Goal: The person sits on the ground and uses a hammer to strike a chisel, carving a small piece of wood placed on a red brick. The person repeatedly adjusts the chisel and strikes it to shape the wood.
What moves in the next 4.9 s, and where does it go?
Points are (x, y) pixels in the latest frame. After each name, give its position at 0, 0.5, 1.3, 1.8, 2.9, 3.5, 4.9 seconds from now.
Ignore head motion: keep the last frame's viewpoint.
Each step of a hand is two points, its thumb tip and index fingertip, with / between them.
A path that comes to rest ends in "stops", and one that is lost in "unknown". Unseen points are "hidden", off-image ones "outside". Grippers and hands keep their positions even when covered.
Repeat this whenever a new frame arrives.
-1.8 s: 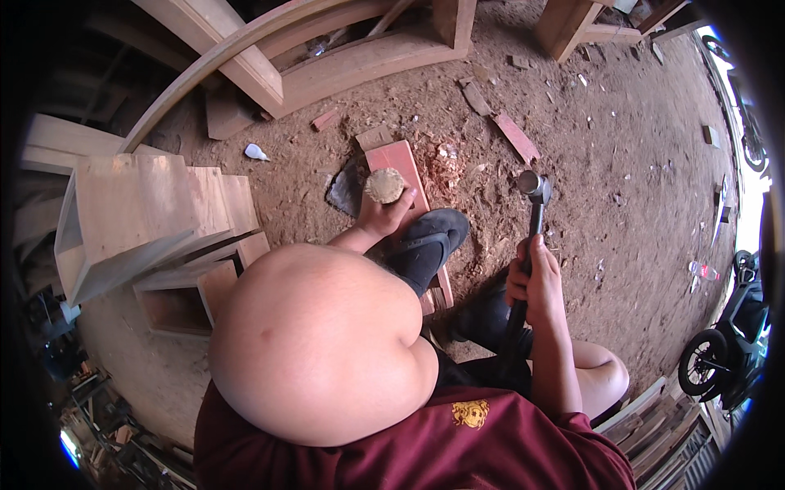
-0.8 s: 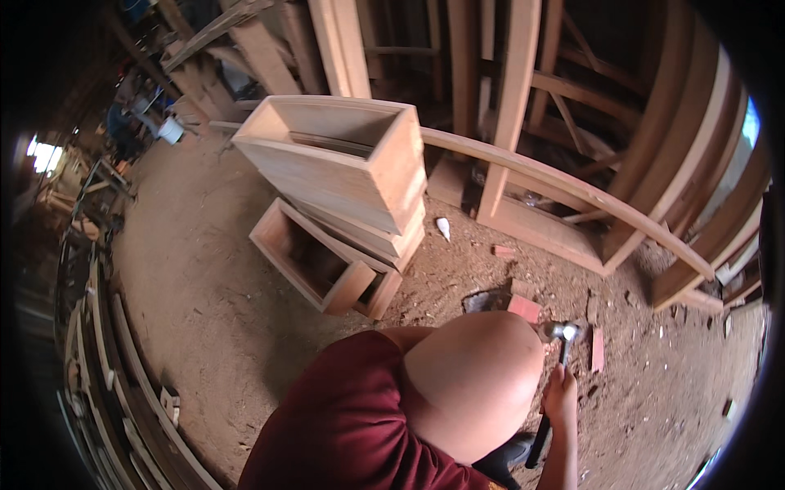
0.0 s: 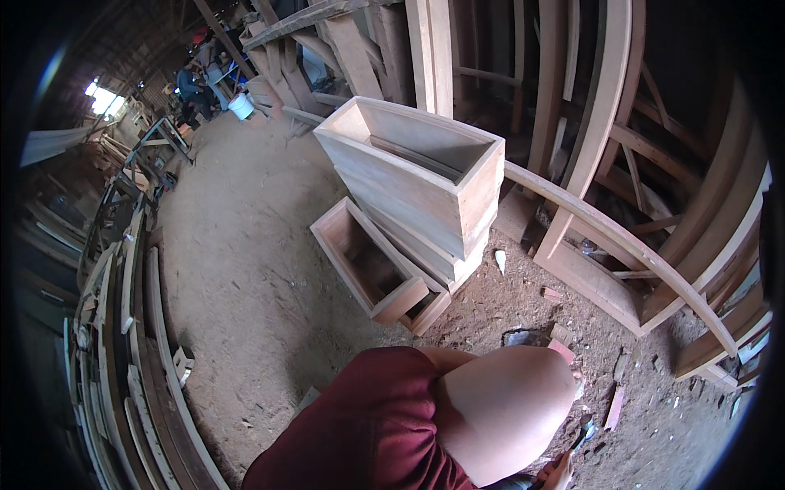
ball-peen hammer with black handle: (579, 441) (580, 479) (582, 460) (586, 460) (643, 436) (646, 438) (580, 425)
wooden-handled chisel: hidden (555, 377) (545, 363) (550, 365) (548, 383) (559, 371) (561, 382)
left hand: (559, 368)/(554, 368) (558, 363)/(552, 364) (552, 382)/(546, 380) (558, 383)/(553, 382) (556, 393)/(552, 391) (565, 386)/(559, 385) (565, 391)/(562, 389)
right hand: (569, 453)/(557, 458) (574, 476)/(560, 482) (578, 466)/(561, 471) (583, 467)/(565, 471) (638, 444)/(614, 453) (645, 448)/(620, 451) (575, 428)/(559, 441)

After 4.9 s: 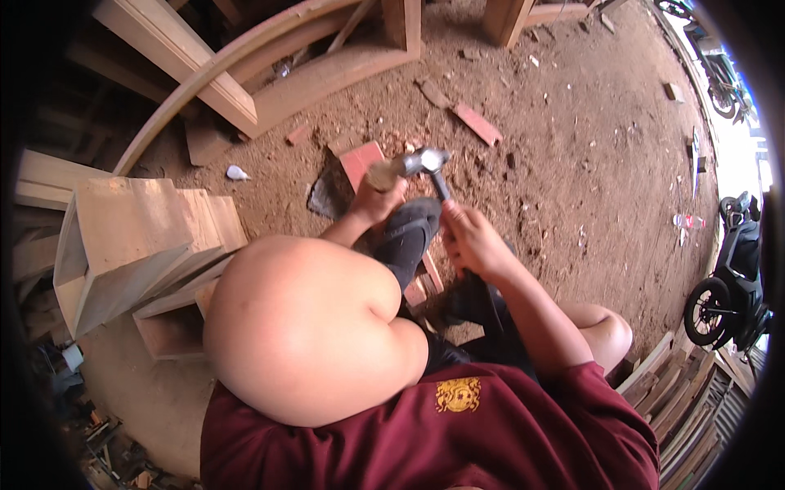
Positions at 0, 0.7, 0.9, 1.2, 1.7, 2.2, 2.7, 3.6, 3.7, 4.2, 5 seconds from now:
ball-peen hammer with black handle: (443, 194) (488, 201) (480, 200) (488, 200) (500, 146) (432, 156) (442, 135) (495, 201) (496, 196) (496, 189) (425, 197)
wooden-handled chisel: (383, 180) (324, 178) (327, 178) (346, 181) (365, 174) (391, 175) (374, 183) (325, 190) (329, 186) (353, 193) (383, 189)
left hand: (396, 181)/(392, 183) (335, 168)/(333, 172) (351, 174)/(350, 179) (367, 178)/(365, 185) (385, 174)/(381, 179) (398, 183)/(394, 181) (393, 181)/(392, 180) (353, 182)/(351, 188) (355, 183)/(353, 188) (377, 192)/(375, 197) (403, 184)/(399, 182)
right hand: (441, 203)/(446, 229) (492, 208)/(486, 236) (489, 210)/(483, 237) (495, 208)/(488, 235) (515, 156)/(501, 192) (432, 166)/(438, 195) (454, 151)/(450, 193) (501, 208)/(496, 234) (501, 203)/(495, 229) (503, 196)/(498, 225) (439, 198)/(452, 212)

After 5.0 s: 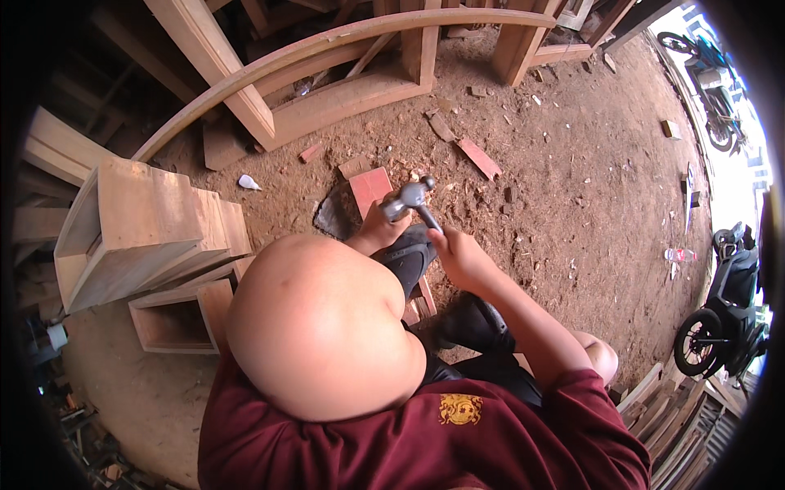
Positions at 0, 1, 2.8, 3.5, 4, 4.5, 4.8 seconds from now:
ball-peen hammer with black handle: (429, 220) (494, 229) (430, 206) (484, 239) (483, 230) (486, 218) (547, 143)
wooden-handled chisel: (390, 213) (345, 209) (384, 214) (382, 260) (337, 205) (352, 209) (373, 226)
left hand: (409, 209)/(405, 208) (370, 208)/(369, 211) (403, 212)/(400, 212) (398, 255)/(393, 252) (363, 202)/(361, 207) (378, 212)/(374, 216) (392, 219)/(388, 220)
right hand: (443, 222)/(452, 236) (497, 237)/(491, 259) (437, 216)/(441, 239) (485, 244)/(479, 264) (488, 236)/(481, 258) (490, 225)/(485, 250) (549, 160)/(520, 189)

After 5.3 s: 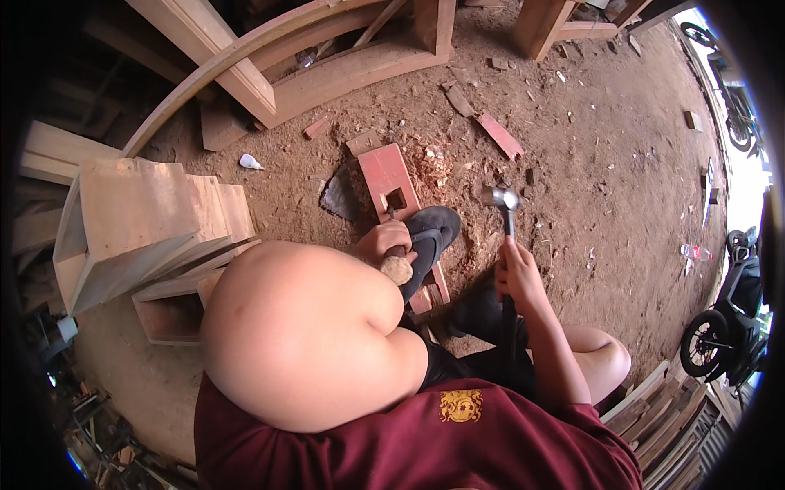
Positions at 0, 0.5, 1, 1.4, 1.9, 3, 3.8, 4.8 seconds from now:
ball-peen hammer with black handle: (509, 228) (523, 209) (520, 207) (489, 176) (524, 166) (564, 180) (525, 142) (520, 222)
wooden-handled chisel: (395, 254) (361, 178) (376, 185) (392, 196) (363, 175) (402, 201) (402, 196) (364, 178)
left hand: (411, 232)/(403, 231) (388, 175)/(386, 181) (398, 183)/(397, 188) (417, 193)/(413, 196) (394, 175)/(390, 182) (423, 200)/(417, 201) (425, 199)/(419, 201) (390, 178)/(387, 185)
right hand: (509, 239)/(502, 256) (527, 220)/(519, 242) (522, 217)/(513, 240) (476, 189)/(476, 214) (527, 178)/(512, 210) (542, 193)/(513, 221) (530, 173)/(505, 216) (523, 231)/(512, 257)

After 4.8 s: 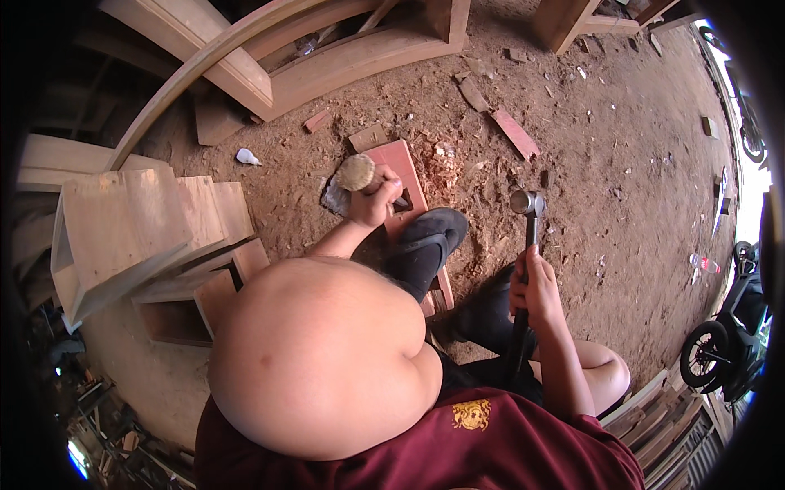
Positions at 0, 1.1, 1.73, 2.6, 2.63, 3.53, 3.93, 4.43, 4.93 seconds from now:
ball-peen hammer with black handle: (532, 235) (568, 171) (522, 226) (545, 200) (559, 194) (486, 196) (492, 200) (485, 217) (509, 215)
wooden-handled chisel: (367, 180) (409, 197) (344, 171) (395, 191) (397, 192) (419, 198) (425, 200) stops
left hand: (395, 180)/(392, 188) (433, 203)/(428, 201) (366, 165)/(363, 172) (419, 192)/(413, 198) (421, 193)/(414, 199) (440, 193)/(435, 188) (441, 196)/(438, 190) (437, 206)/(432, 204) (437, 207)/(432, 205)
right hand: (535, 245)/(522, 271) (547, 207)/(506, 240) (524, 237)/(517, 264) (558, 213)/(538, 247) (569, 206)/(547, 242) (491, 209)/(485, 235) (500, 213)/(490, 237) (486, 233)/(479, 261) (508, 233)/(499, 259)

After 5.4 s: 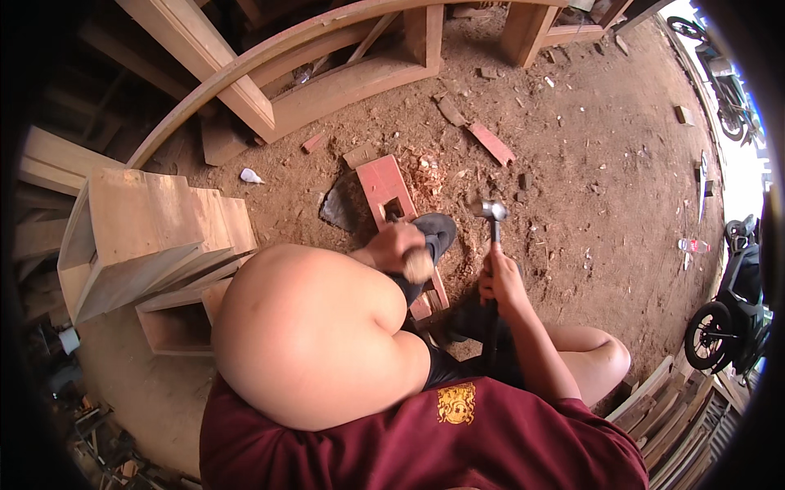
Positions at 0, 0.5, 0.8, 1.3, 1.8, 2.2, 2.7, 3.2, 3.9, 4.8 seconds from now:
ball-peen hammer with black handle: (495, 235) (506, 223) (495, 223) (516, 180) (429, 208) (460, 183) (436, 204) (449, 186) (499, 237) (506, 230)
wooden-handled chisel: (411, 252) (340, 185) (357, 199) (387, 207) (397, 203) (399, 198) (403, 203) (403, 204) (390, 252) (355, 187)
left hand: (426, 256)/(419, 250) (365, 180)/(363, 188) (383, 201)/(381, 208) (405, 206)/(401, 209) (415, 197)/(413, 200) (418, 196)/(420, 191) (421, 197)/(420, 195) (418, 205)/(415, 205) (412, 245)/(403, 240) (376, 178)/(377, 175)
right hand: (496, 243)/(490, 267) (508, 229)/(497, 253) (501, 230)/(490, 254) (524, 190)/(511, 220) (435, 219)/(449, 231) (458, 201)/(460, 221) (439, 219)/(449, 231) (451, 200)/(452, 226) (501, 244)/(497, 266) (505, 237)/(500, 258)

